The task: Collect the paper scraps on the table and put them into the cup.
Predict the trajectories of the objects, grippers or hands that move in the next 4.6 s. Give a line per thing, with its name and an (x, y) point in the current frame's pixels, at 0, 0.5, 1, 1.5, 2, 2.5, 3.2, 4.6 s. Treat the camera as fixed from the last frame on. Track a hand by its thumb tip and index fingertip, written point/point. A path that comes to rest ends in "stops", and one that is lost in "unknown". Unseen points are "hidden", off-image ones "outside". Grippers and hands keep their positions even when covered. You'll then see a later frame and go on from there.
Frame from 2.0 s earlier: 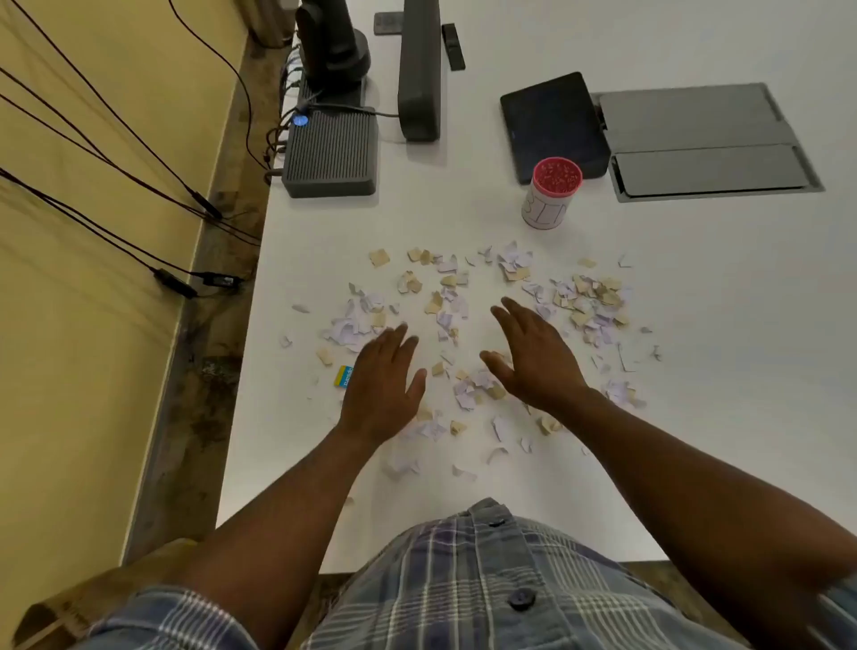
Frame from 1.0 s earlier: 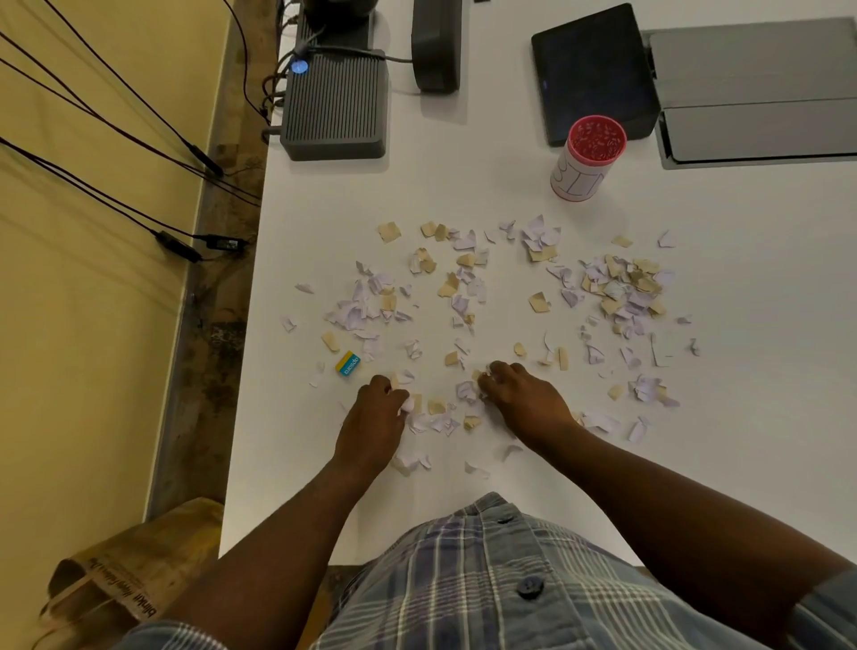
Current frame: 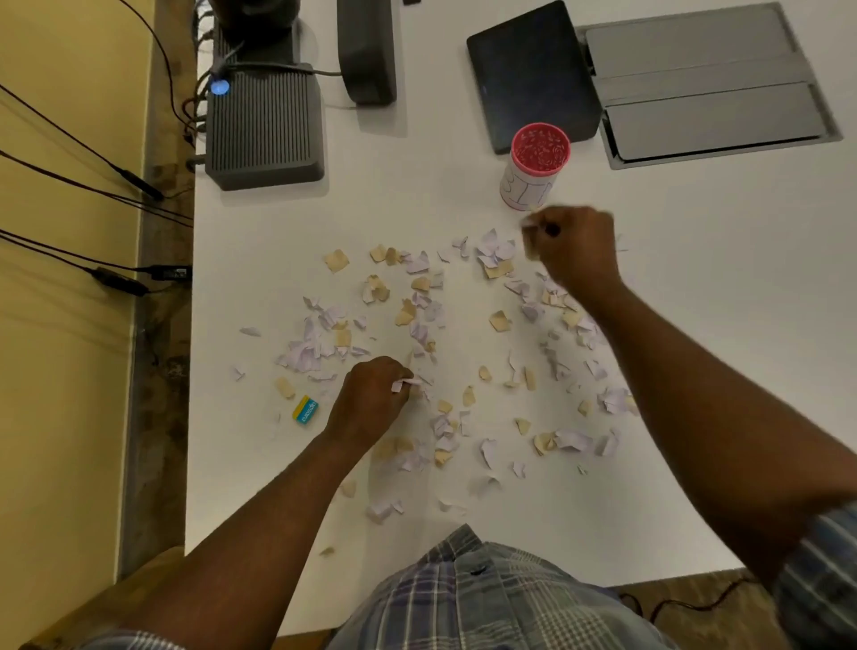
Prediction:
bunch of paper scraps: (532, 230) (533, 139) (533, 148) hidden hidden hidden hidden hidden
bunch of paper scraps: (406, 385) (420, 340) (448, 290) (536, 150) (548, 160) (537, 166) (537, 166) hidden
bunch of paper scraps: (568, 314) (568, 314) (568, 314) (568, 314) (568, 314) (576, 288) (557, 303) (537, 150)
left hand: (409, 381)/(411, 374) (428, 335)/(429, 325) (462, 286)/(459, 278) (545, 143)/(537, 133) (555, 158)/(545, 137) (563, 118)/(551, 111) (496, 272)/(501, 257) (490, 259)/(487, 252)
right hand: (533, 225)/(530, 229) (530, 142)/(548, 139) (539, 154)/(552, 136) (556, 277)/(555, 261) (569, 319)/(602, 279) (563, 316)/(574, 286) (561, 324)/(555, 311) (539, 140)/(553, 128)

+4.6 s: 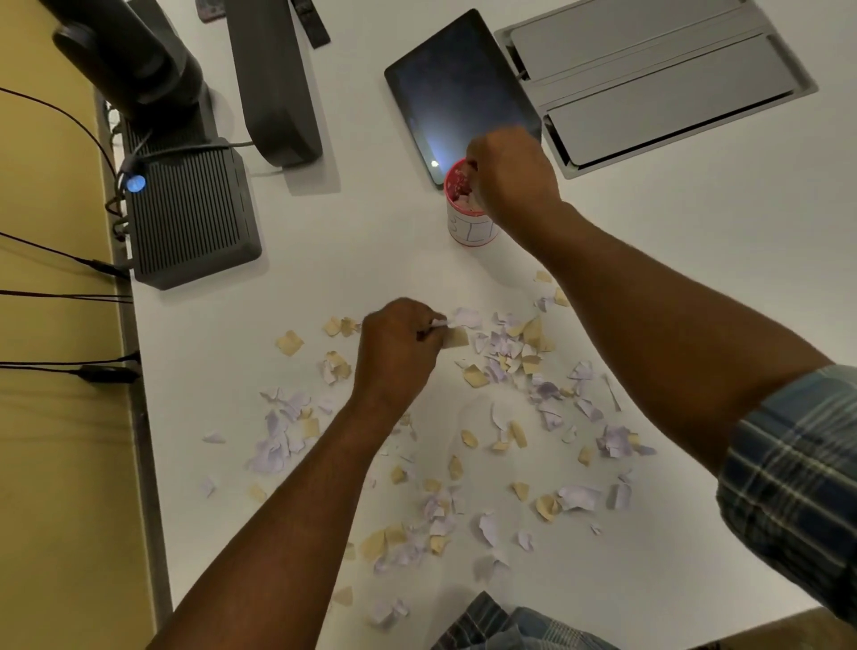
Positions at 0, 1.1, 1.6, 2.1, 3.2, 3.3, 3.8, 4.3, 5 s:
bunch of paper scraps: (450, 332) (489, 186) (477, 198) (477, 198) hidden hidden hidden hidden hidden
bunch of paper scraps: (512, 351) (513, 368) (505, 397) (499, 336) (475, 198) (475, 198) (475, 198) (475, 198) hidden
bunch of paper scraps: hidden hidden hidden (387, 354) (407, 413) (407, 414) (410, 410) (417, 387) (475, 171)
bunch of paper scraps: hidden hidden hidden hidden (490, 373) (490, 373) (468, 384) (489, 364) (484, 169)
left hand: (440, 327)/(436, 319) (497, 185)/(482, 157) (400, 275)/(399, 260) (410, 392)/(388, 353) (385, 418)/(395, 406) (387, 419)/(396, 408) (396, 418)/(401, 406) (416, 392)/(424, 378) (470, 169)/(475, 172)
right hand: (471, 180)/(484, 162) (525, 418)/(512, 398) (523, 421)/(510, 416) (502, 333)/(496, 331) (459, 221)/(471, 201) (460, 281)/(478, 261) (480, 418)/(471, 398) (489, 359)/(485, 365) (489, 171)/(490, 179)

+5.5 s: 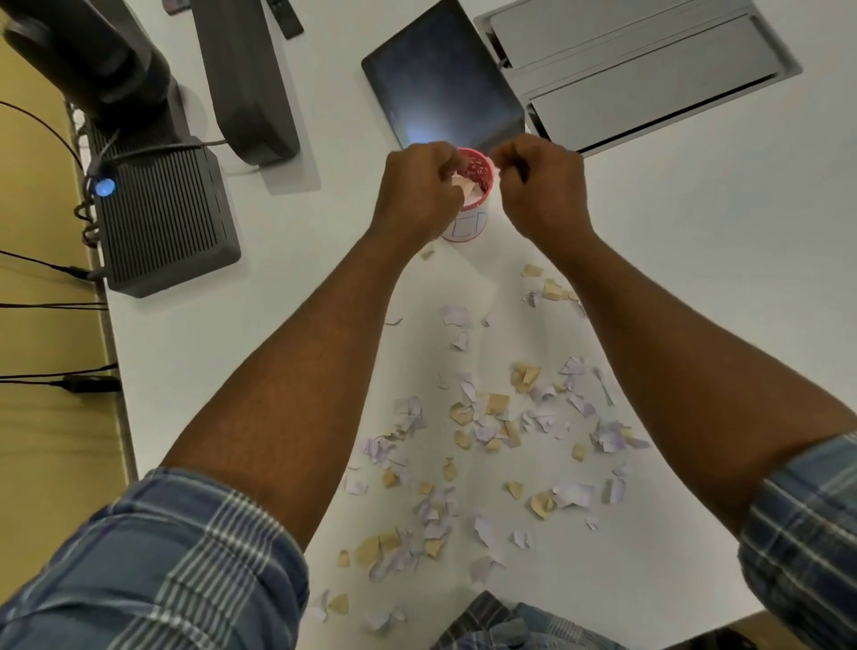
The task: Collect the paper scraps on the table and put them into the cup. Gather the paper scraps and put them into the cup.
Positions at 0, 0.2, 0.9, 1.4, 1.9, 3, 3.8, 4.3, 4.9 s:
bunch of paper scraps: hidden hidden hidden hidden (516, 405) (500, 438) (485, 402) (506, 356) (471, 170)
bunch of paper scraps: hidden hidden hidden hidden (476, 410) (461, 441) (461, 398) (428, 385) (417, 368)
left hand: (454, 181)/(457, 160) (421, 224)/(424, 205) (428, 306)/(400, 263) (465, 318)/(454, 276) (427, 430)/(420, 384) (468, 471)/(433, 399) (451, 398)/(458, 394) (427, 383)/(425, 375) (418, 367)/(415, 358)
right hand: (512, 160)/(496, 163) (559, 217)/(552, 203) (491, 355)/(483, 305) (493, 361)/(485, 317) (613, 377)/(641, 334) (497, 474)/(525, 402) (496, 407)/(485, 403) (506, 357)/(501, 355) (464, 176)/(470, 171)

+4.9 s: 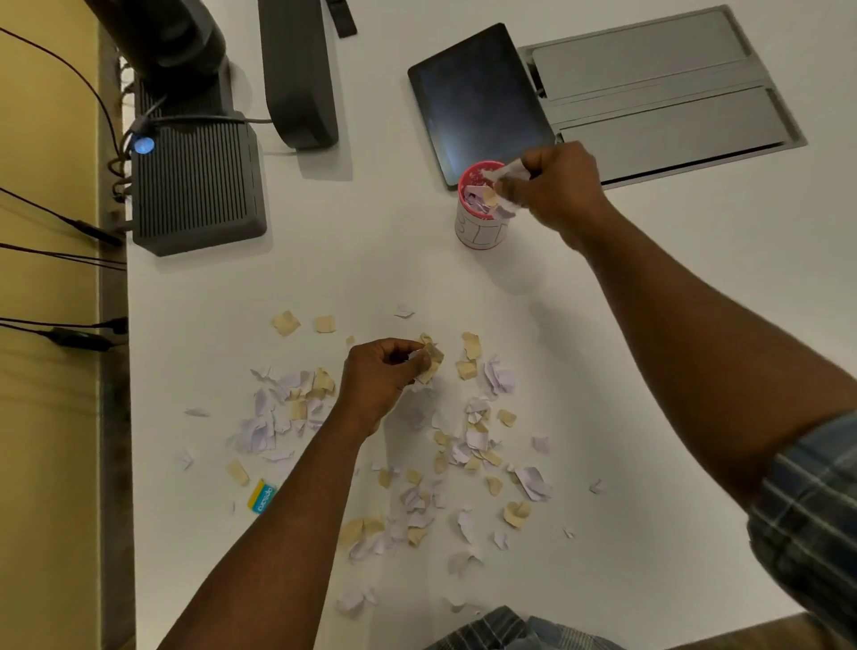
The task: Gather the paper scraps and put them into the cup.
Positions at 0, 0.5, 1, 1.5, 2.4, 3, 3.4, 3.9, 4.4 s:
bunch of paper scraps: (506, 181) (474, 191) (491, 197) hidden hidden hidden hidden hidden hidden
bunch of paper scraps: (426, 359) (433, 363) (465, 250) (505, 186) (487, 199) (487, 199) (487, 199) hidden hidden
bunch of paper scraps: (494, 377) (494, 377) (494, 377) (486, 373) (472, 369) (477, 418) (504, 400) (508, 210) (473, 193)
bunch of paper scraps: hidden hidden hidden (427, 357) (427, 357) (434, 386) (464, 445) (457, 435) (444, 433)
left hand: (427, 357)/(426, 349) (435, 363)/(433, 353) (468, 247)/(463, 236) (505, 180)/(492, 167) (503, 192)/(495, 166) (461, 430)/(443, 376) (462, 450)/(463, 433) (443, 442)/(451, 453) (435, 442)/(446, 449)
right hand: (499, 185)/(504, 182) (486, 199)/(490, 182) (510, 242)/(514, 224) (477, 409)/(487, 361) (478, 405)/(470, 356) (496, 441)/(493, 440) (520, 400)/(512, 401) (520, 210)/(520, 209) (492, 203)/(494, 187)

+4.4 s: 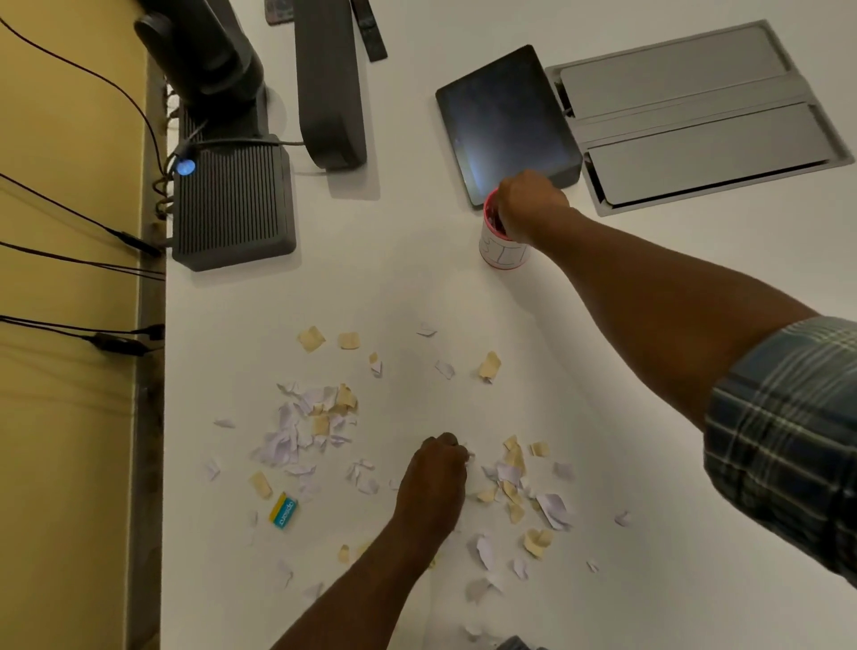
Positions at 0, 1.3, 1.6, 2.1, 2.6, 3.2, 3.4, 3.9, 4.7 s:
bunch of paper scraps: (465, 456) (506, 209) (536, 211) (538, 216) (526, 215) hidden hidden hidden hidden
bunch of paper scraps: (516, 482) (499, 483) (493, 472) (515, 467) (542, 316) (496, 215) (498, 214) (509, 213) (509, 213)
left hand: (455, 464)/(466, 472) (505, 198)/(501, 207) (530, 203)/(514, 187) (524, 221)/(519, 199) (465, 289)/(466, 276) (455, 412)/(467, 410) (454, 421)/(465, 417) (458, 422)/(467, 417) (450, 408)/(459, 404)
right hand: (517, 225)/(520, 209) (486, 509)/(509, 435) (529, 521)/(518, 506) (536, 481)/(518, 472) (546, 298)/(537, 295) (500, 219)/(513, 207) (509, 214)/(515, 206) (520, 205)/(516, 184) (508, 199)/(507, 194)

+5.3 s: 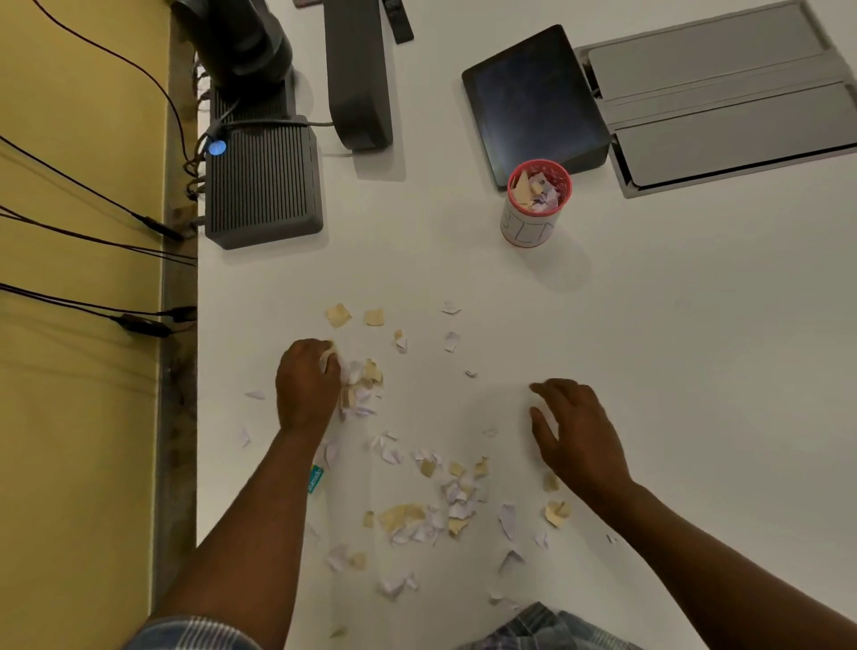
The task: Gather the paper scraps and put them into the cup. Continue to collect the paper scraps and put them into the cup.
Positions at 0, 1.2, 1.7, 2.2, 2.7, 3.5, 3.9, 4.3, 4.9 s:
bunch of paper scraps: (331, 365) (456, 491) (460, 493) (430, 443) (433, 392) (432, 382) (465, 285) (529, 177) (552, 194)
bunch of paper scraps: hidden (513, 492) (477, 480) (496, 421) (537, 248) (524, 193) (537, 197) (537, 197) hidden
left hand: (330, 358)/(326, 349) (475, 519)/(444, 455) (456, 489)/(461, 489) (429, 429)/(429, 420) (429, 378)/(431, 370) (432, 364)/(433, 366) (469, 285)/(475, 281) (533, 159)/(520, 157) (551, 201)/(537, 169)
right hand: (534, 411)/(536, 386) (499, 561)/(525, 469) (488, 504)/(472, 481) (499, 426)/(495, 416) (531, 245)/(535, 239) (532, 198)/(532, 189) (541, 215)/(543, 213) (471, 485)/(462, 394) (494, 516)/(502, 514)

